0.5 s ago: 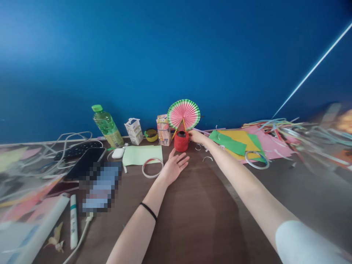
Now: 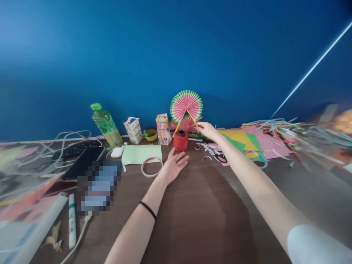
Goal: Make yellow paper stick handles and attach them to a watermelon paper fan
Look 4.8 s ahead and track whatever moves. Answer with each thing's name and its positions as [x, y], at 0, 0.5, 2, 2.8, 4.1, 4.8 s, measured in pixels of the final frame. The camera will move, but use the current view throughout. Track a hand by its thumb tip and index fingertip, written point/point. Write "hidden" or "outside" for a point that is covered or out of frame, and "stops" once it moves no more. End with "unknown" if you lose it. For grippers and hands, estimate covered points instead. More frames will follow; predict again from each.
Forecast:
watermelon paper fan with yellow handles: [186, 107] [180, 111] [189, 118] [184, 124] stops
left hand: [178, 155]/[175, 146] [179, 155]/[176, 146] [178, 155]/[177, 148] [177, 154]/[177, 147] [171, 156]/[175, 150] [168, 154]/[171, 149]
right hand: [196, 127]/[193, 127] [200, 121]/[197, 121] [209, 104]/[207, 108] [202, 128]/[207, 115] [206, 143]/[201, 142] [222, 150]/[222, 143]

